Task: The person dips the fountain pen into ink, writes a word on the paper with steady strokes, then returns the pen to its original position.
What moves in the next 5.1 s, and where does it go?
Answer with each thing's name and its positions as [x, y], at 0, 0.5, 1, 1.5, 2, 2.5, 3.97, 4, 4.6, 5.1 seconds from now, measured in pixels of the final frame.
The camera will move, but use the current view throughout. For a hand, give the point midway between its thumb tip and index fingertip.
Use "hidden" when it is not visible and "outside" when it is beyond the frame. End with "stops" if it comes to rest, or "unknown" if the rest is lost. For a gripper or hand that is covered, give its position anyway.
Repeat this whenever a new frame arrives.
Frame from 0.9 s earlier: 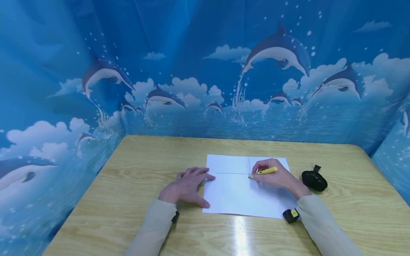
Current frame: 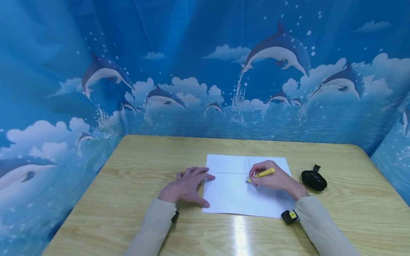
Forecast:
yellow fountain pen: [261, 175] [260, 177] [257, 179] [254, 182] [250, 184] [245, 186] [266, 172] stops
right hand: [249, 180] [248, 183] [245, 188] [242, 191] [238, 193] [233, 196] [253, 173] stops

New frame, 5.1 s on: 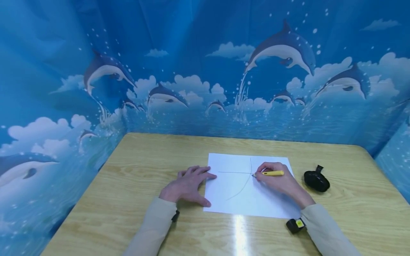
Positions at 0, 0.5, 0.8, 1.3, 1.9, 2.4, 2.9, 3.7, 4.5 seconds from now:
yellow fountain pen: [269, 174] [271, 175] [272, 176] [274, 177] [276, 179] [278, 181] [279, 183] [283, 187] [287, 191]
right hand: [255, 175] [257, 177] [258, 178] [260, 180] [261, 183] [263, 184] [265, 186] [267, 191] [270, 195]

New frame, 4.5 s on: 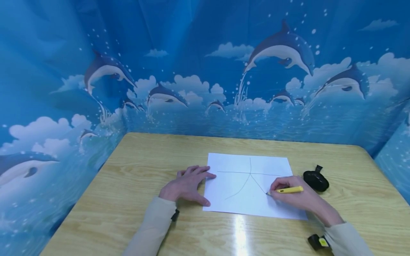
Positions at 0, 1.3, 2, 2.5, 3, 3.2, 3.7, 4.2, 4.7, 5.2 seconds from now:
yellow fountain pen: [286, 191] [292, 197] [296, 197] [299, 194] [304, 192] [307, 191] [317, 188] [327, 184] [334, 182] [332, 177]
right hand: [269, 194] [275, 201] [279, 202] [280, 195] [287, 189] [290, 189] [302, 186] [319, 182] [330, 181] [335, 182]

